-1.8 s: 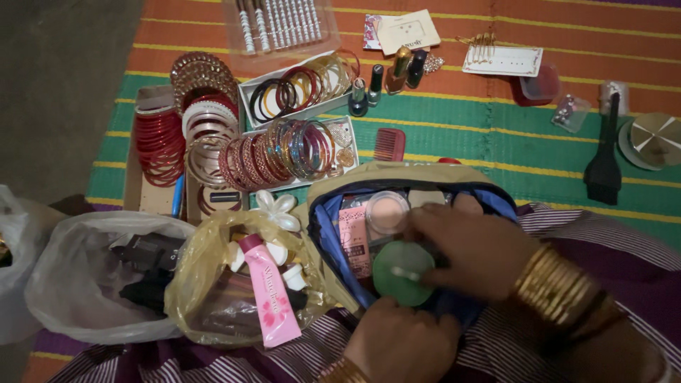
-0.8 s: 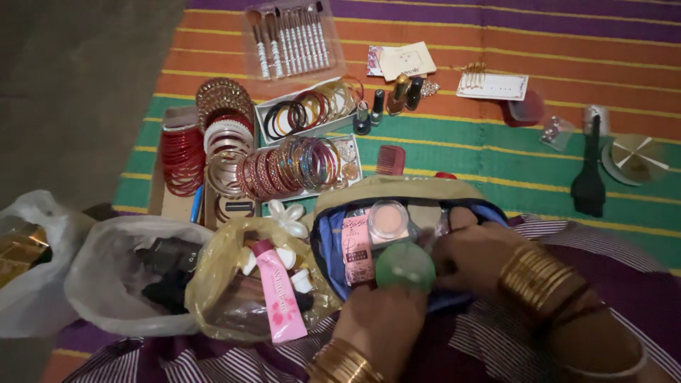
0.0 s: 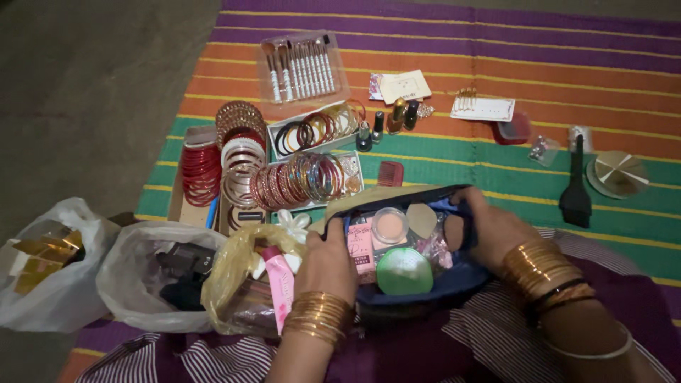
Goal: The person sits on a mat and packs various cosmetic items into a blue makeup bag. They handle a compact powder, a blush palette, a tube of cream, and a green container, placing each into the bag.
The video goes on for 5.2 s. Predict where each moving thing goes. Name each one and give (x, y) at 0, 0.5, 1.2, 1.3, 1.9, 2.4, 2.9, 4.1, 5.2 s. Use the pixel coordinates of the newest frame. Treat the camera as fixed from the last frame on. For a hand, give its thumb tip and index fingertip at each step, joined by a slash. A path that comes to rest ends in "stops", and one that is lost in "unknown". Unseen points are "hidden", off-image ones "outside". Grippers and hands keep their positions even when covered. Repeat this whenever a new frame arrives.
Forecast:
blue and khaki makeup bag: (406, 247) (435, 230) (433, 226) (437, 225) (440, 231) (439, 231) (438, 236) (468, 228) (478, 224)
round green container: (403, 272) (403, 272) (403, 272) (403, 272) (442, 243) (435, 251) (438, 252) (476, 238) (476, 238)
left hand: (344, 255)/(335, 218) (371, 252)/(374, 215) (370, 238)/(362, 222) (374, 244)/(374, 218) (392, 277)/(376, 217) (404, 284)/(378, 217) (402, 289)/(375, 217) (418, 252)/(421, 199) (415, 232)/(415, 193)
right hand: (466, 251)/(461, 201) (517, 218)/(510, 170) (458, 232)/(473, 180) (460, 234)/(468, 208) (446, 250)/(451, 234) (446, 260)/(450, 241) (463, 260)/(482, 229) (504, 248)/(514, 223) (589, 195)/(600, 192)

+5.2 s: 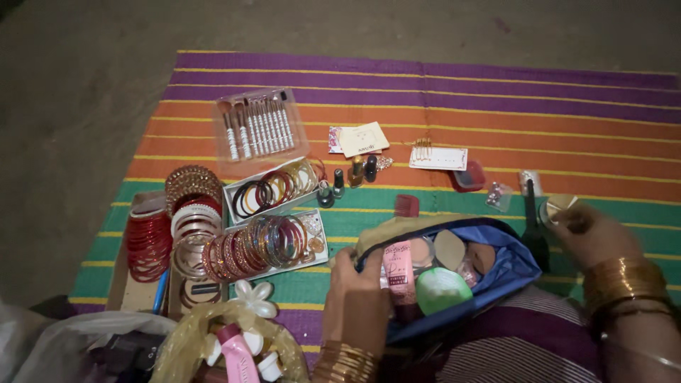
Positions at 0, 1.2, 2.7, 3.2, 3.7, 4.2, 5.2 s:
blue and khaki makeup bag: (445, 274) (426, 278) (440, 274) (438, 274) (435, 266) (431, 265) (433, 260)
black hair dye brush: (533, 227) (443, 256) (474, 209) (476, 213) (484, 228) (433, 242) hidden
left hand: (382, 287)/(378, 245) (423, 281)/(404, 261) (382, 275)/(383, 253) (375, 272)/(369, 240) (373, 259)/(366, 225) (382, 264)/(371, 226) (364, 259)/(370, 222)
right hand: (547, 225)/(557, 221) (438, 269)/(434, 257) (513, 199)/(514, 190) (503, 213)/(510, 199) (503, 235)/(513, 230) (446, 247)/(441, 226) (417, 235)/(412, 225)

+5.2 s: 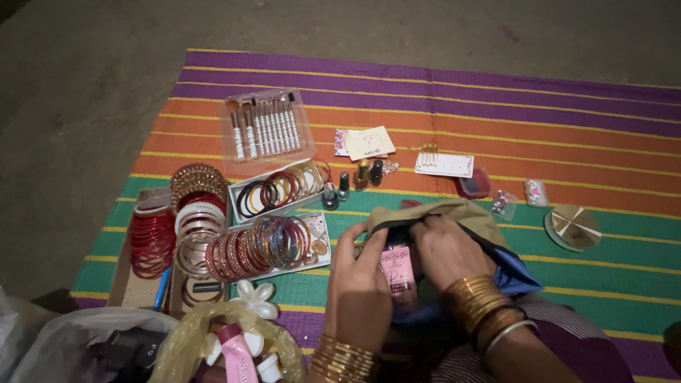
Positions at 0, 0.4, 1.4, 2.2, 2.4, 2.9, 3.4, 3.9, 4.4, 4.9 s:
round gold-lidded powder compact: (572, 227) (572, 227) (572, 227) (572, 227) (572, 227) (574, 222) (572, 220) (488, 244) (444, 285) (393, 315)
left hand: (374, 264)/(380, 227) (373, 268)/(380, 228) (371, 272)/(370, 237) (380, 284)/(370, 236) (376, 286)/(373, 238) (397, 289)/(386, 231) (402, 323)/(395, 233) (395, 286)/(397, 256) (385, 304)/(366, 284) (358, 271)/(391, 272)
right hand: (425, 242)/(419, 232) (425, 241)/(424, 238) (477, 241)/(468, 220) (464, 255)/(472, 237) (461, 267)/(478, 262) (562, 213)/(595, 199) (547, 225)/(591, 213) (451, 250)/(479, 214) (416, 297)/(444, 231) (382, 335)/(392, 251)

